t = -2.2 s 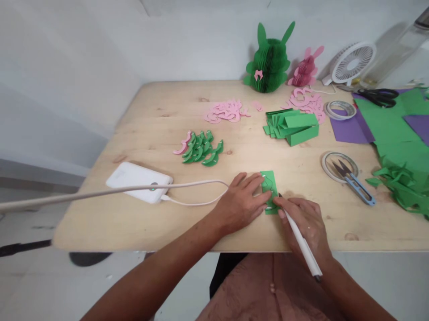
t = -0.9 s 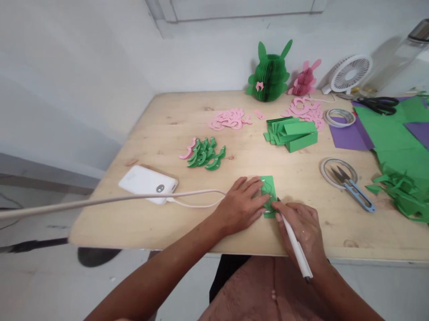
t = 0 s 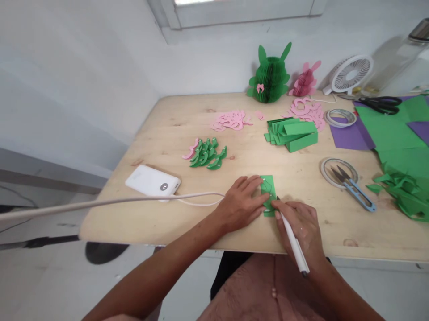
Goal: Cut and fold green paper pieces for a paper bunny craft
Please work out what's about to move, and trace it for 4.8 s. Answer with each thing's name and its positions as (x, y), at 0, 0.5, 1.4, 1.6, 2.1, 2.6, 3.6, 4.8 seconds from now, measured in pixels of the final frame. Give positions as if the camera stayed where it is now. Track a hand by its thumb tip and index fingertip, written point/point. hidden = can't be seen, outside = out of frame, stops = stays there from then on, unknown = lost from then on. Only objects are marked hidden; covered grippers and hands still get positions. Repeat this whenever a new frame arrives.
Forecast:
white pen: (292, 238) (293, 238) (293, 238) (294, 239) (301, 236) (306, 191) (291, 199) (291, 197)
left hand: (263, 207)/(268, 198) (263, 204)/(266, 196) (267, 215)/(269, 211) stops
right hand: (278, 213)/(271, 203) (278, 213)/(271, 204) (279, 213)/(272, 203) (279, 213)/(272, 203) (281, 213)/(274, 203) (275, 187)/(269, 184) (268, 189)/(263, 182) (268, 188)/(263, 182)

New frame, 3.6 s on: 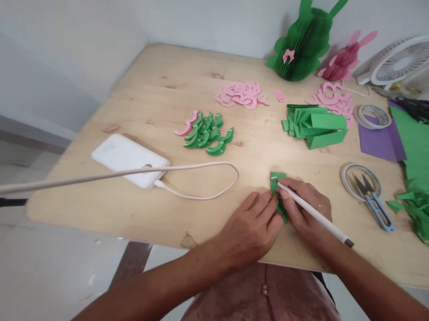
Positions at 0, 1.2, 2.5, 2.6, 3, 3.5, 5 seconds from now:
white pen: (314, 213) (315, 212) (318, 196) stops
right hand: (284, 194)/(279, 184) (284, 193)/(279, 185) (284, 190)/(283, 191) stops

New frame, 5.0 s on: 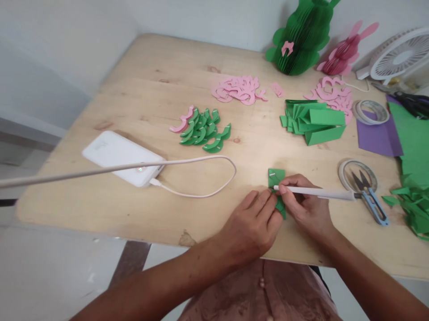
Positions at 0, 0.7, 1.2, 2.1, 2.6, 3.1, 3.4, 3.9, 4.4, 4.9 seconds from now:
left hand: (276, 218)/(276, 214) (276, 219)/(276, 215) (276, 218)/(276, 214) (276, 220)/(281, 208) stops

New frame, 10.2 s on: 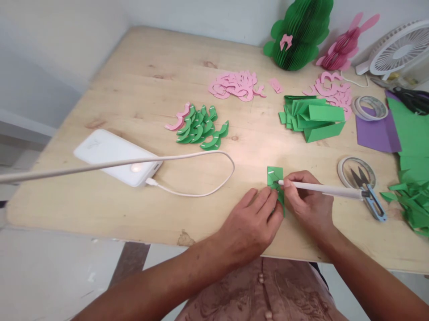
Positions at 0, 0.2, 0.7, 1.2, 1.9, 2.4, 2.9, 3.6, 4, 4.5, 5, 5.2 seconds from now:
white pen: (322, 188) (322, 188) (321, 189) (320, 189) (318, 189) (317, 189) (316, 188) (322, 194) (310, 196) stops
left hand: (275, 218)/(280, 205) (275, 218)/(279, 205) (275, 219)/(279, 205) (275, 218)/(280, 205) (274, 218)/(279, 205) (275, 218)/(279, 205) (276, 219)/(280, 205) (275, 218)/(279, 206) (275, 218)/(280, 206) (277, 218)/(280, 206) (282, 214)/(282, 205) (283, 210)/(283, 207)
right hand: (286, 181)/(285, 185) (285, 182)/(285, 184) (285, 181)/(284, 184) (284, 181)/(283, 182) (282, 181)/(282, 181) (281, 181)/(281, 180) (281, 181)/(280, 180) (286, 181)/(282, 173) (283, 181)/(277, 172) stops

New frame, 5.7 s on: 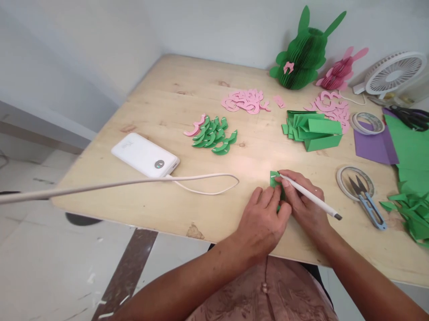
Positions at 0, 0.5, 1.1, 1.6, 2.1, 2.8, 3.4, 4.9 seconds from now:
white pen: (308, 194) (316, 180) stops
right hand: (284, 182)/(279, 176) (284, 175)/(285, 178) (282, 177)/(282, 180) (280, 178)/(281, 180) (282, 179)/(282, 181) (281, 178)/(281, 181) (281, 178)/(282, 181) (284, 179)/(285, 183)

